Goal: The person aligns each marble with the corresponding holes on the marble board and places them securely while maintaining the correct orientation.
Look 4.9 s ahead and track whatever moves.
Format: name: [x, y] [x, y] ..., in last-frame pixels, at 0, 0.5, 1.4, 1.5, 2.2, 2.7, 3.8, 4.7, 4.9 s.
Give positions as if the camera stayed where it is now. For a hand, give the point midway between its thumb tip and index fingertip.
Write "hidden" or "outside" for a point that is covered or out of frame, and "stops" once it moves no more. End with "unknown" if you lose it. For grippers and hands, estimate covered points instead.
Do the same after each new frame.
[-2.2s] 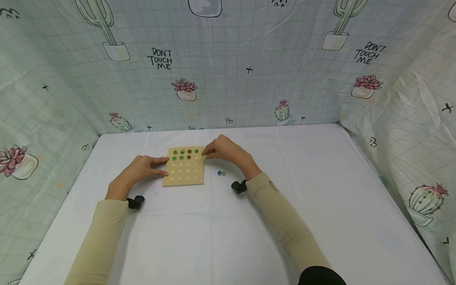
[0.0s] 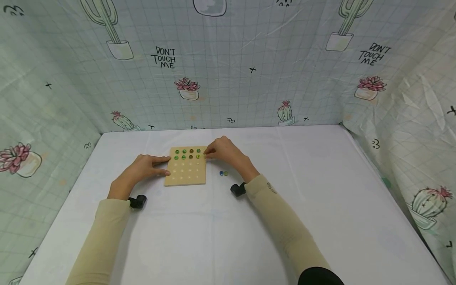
yellow-green glass marble: [226, 173] [226, 173] [226, 173] [226, 172] [223, 169] [218, 167] [197, 165] [184, 163] [182, 162]
right hand: [202, 157] [219, 168] [224, 174] [224, 173] [222, 169] [216, 168] [194, 166] [182, 163] [180, 163]

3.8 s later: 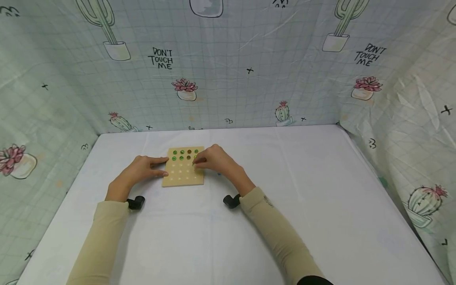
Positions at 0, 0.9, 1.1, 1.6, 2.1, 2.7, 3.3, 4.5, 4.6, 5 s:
yellow-green glass marble: [195, 165] [182, 164] [180, 163] [175, 162] stops
blue glass marble: [219, 173] [219, 173] [219, 173] [219, 173] [219, 173] [219, 173] [219, 173] [216, 168] [215, 167] [215, 164]
right hand: [192, 167] [180, 164] [178, 163] [173, 163] [169, 163] [175, 163] [203, 166] [214, 171] stops

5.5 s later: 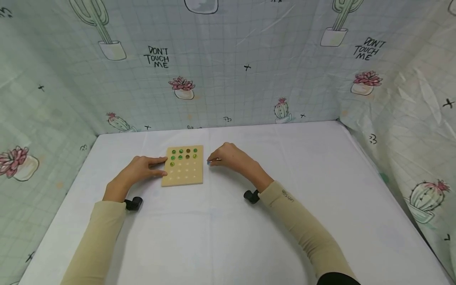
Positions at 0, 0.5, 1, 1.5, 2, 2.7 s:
blue glass marble: [209, 162] [199, 161] [188, 158] [184, 158] [180, 160] [179, 164]
right hand: [207, 165] [197, 163] [187, 160] [182, 161] [178, 162] [176, 164]

